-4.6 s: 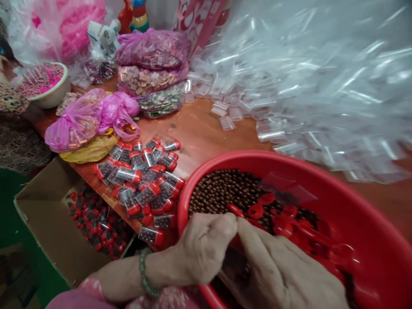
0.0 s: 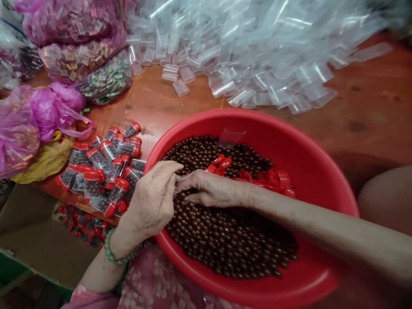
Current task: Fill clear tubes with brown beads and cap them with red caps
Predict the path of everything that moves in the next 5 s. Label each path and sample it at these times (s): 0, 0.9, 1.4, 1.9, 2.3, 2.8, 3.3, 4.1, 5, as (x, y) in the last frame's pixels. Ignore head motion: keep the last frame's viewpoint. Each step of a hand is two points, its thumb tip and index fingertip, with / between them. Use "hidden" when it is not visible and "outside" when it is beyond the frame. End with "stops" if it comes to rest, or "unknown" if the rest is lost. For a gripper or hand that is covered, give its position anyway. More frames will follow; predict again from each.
clear tube: (179, 182) (191, 202) (184, 199) (193, 197) (195, 217) (190, 197) (180, 184) (182, 194) (191, 207)
red cap: hidden hidden hidden hidden (244, 184) (230, 183) (215, 181) (217, 202) (198, 206)
left hand: (174, 178)/(186, 168) (211, 212)/(223, 190) (210, 212)/(211, 212) (211, 210)/(219, 201) (217, 230)/(231, 220) (210, 205)/(214, 195) (205, 187)/(200, 181) (214, 200)/(202, 195) (226, 232)/(216, 225)
right hand: (185, 198)/(173, 202) (211, 211)/(199, 206) (210, 202)/(186, 202) (214, 217)/(228, 220) (252, 186)/(251, 186) (210, 170)/(205, 174) (214, 190)/(213, 173) (222, 211)/(220, 201) (205, 207)/(192, 203)

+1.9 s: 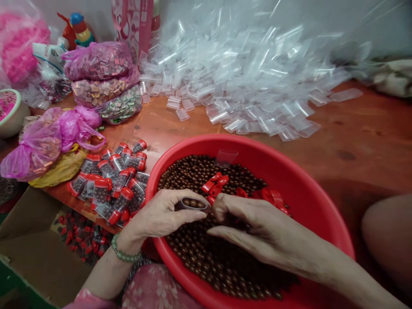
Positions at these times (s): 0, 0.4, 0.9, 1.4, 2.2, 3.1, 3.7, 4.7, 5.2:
clear tube: (192, 205) (193, 222) (189, 205) (181, 193) (182, 200) (190, 213) (186, 210) (197, 233) hidden
red cap: hidden (239, 198) (226, 195) (212, 192) (211, 207) (194, 207) (190, 203) (193, 213) (179, 271)
left hand: (207, 216)/(215, 210) (212, 234)/(224, 226) (207, 212)/(211, 205) (202, 196)/(198, 191) (207, 204)/(200, 203) (219, 235)/(212, 230) (217, 226)/(197, 230) unknown
right hand: (210, 224)/(223, 228) (246, 200)/(245, 200) (211, 185)/(206, 189) (210, 199)/(210, 185) (216, 216)/(213, 206) (200, 210)/(188, 203) (181, 240)/(179, 195) (196, 236)/(188, 208) (212, 293)/(180, 270)

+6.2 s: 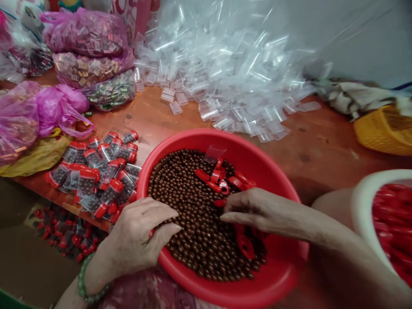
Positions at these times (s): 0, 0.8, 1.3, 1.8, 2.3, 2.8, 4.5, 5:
bunch of empty clear tubes: (220, 110) (220, 110) (220, 110) (220, 110) (203, 119) (205, 119) (198, 120) (198, 120)
clear tube: hidden hidden hidden hidden hidden hidden (208, 189) (189, 172)
left hand: (177, 224)/(184, 219) (131, 191)/(138, 187) (136, 152)/(137, 152) (179, 127)/(173, 98) (196, 135)/(194, 106) (190, 122)/(189, 119) unknown

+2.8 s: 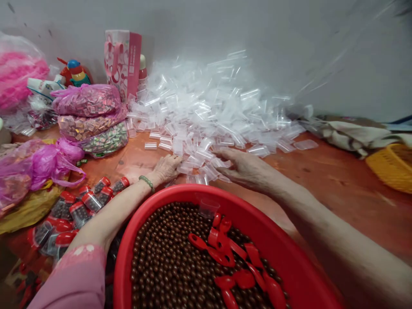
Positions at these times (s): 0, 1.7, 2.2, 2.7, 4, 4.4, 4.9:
clear tube: hidden (204, 266) (182, 234) (179, 234) (178, 287) (163, 275) (161, 291)
right hand: (212, 168)/(206, 153) (199, 275)/(194, 267) (184, 244)/(179, 234) (186, 239)/(178, 236) (157, 266)/(162, 273) (174, 255)/(180, 271) (211, 250)/(210, 248)

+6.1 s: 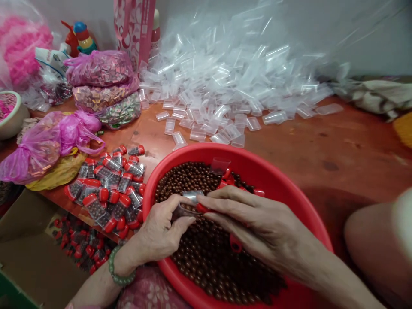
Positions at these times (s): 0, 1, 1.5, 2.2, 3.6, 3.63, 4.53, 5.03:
clear tube: (185, 211) (170, 204) (173, 205) (180, 212) (179, 209) (179, 210) (178, 228) hidden
red cap: (203, 207) (213, 213) (195, 211) (191, 203) (183, 201) (184, 201) (175, 211) (105, 272)
left hand: (195, 217)/(200, 212) (194, 210)/(188, 205) (192, 206)/(190, 204) (202, 215)/(207, 211) (210, 221)/(192, 229) (210, 221)/(192, 229) unknown
right hand: (213, 214)/(195, 207) (213, 220)/(215, 206) (200, 219)/(188, 210) (196, 208)/(186, 194) (174, 239)/(177, 193) (172, 238)/(177, 192) (180, 227)/(166, 200) (198, 201)/(189, 196)

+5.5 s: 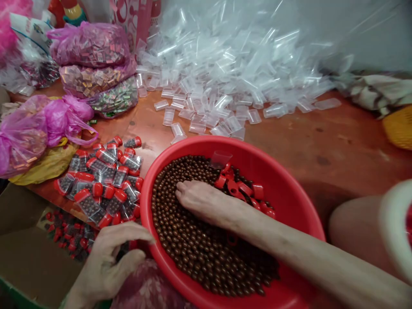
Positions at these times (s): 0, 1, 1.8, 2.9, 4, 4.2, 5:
clear tube: (193, 200) (199, 220) (194, 206) (192, 213) (189, 221) (192, 218) (184, 225)
red cap: hidden hidden (209, 184) (222, 221) (211, 212) (231, 216) (197, 211)
left hand: (142, 254)/(151, 245) (212, 229)/(210, 198) (211, 220)/(216, 211) (213, 217)/(207, 211) (215, 229)/(217, 227) (210, 227)/(211, 223) (222, 234)/(206, 237)
right hand: (189, 197)/(181, 204) (211, 229)/(191, 212) (215, 184)/(214, 188) (218, 230)/(209, 205) (212, 219)/(208, 214) (227, 224)/(226, 216) (196, 232)/(195, 210)

